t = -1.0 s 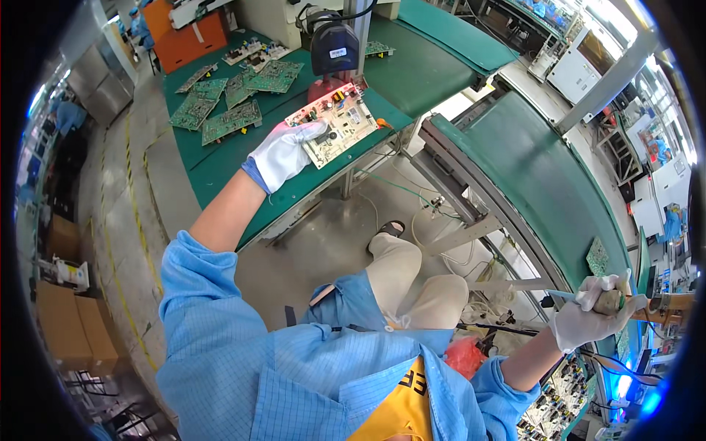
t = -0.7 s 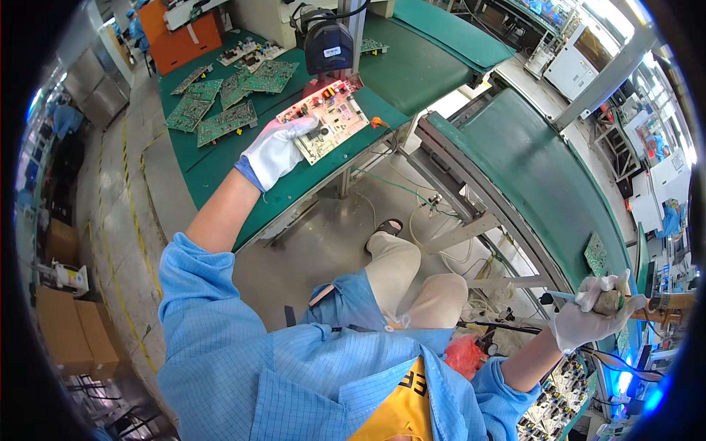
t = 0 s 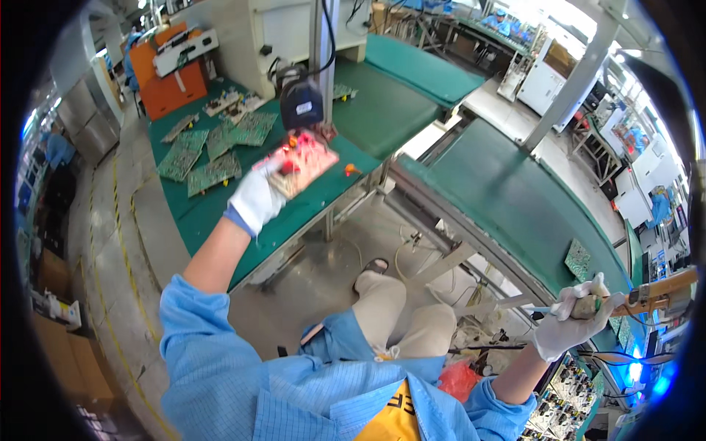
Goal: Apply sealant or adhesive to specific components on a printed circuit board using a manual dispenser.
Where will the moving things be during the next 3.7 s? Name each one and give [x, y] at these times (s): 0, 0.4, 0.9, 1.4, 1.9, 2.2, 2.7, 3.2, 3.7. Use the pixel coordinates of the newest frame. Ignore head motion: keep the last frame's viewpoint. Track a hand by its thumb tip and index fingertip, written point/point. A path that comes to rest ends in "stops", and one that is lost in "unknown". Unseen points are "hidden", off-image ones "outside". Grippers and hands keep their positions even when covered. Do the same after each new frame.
cream printed circuit board: [298, 162] [416, 260] [492, 310] [493, 325] [485, 321] [483, 327] [479, 322] stops
left hand: [283, 156]/[300, 152] [415, 267]/[434, 243] [486, 321]/[498, 304] [490, 339]/[494, 322] [453, 343]/[482, 333] [451, 354]/[481, 336] [454, 347]/[475, 314] [431, 347]/[472, 326] [442, 342]/[473, 318]
right hand: [615, 301]/[601, 277] [614, 293]/[598, 273] [610, 295]/[592, 267] [612, 304]/[582, 273] [617, 309]/[607, 274] [619, 316]/[611, 280] [616, 313]/[602, 279] [609, 305]/[588, 273] [618, 317]/[603, 282]

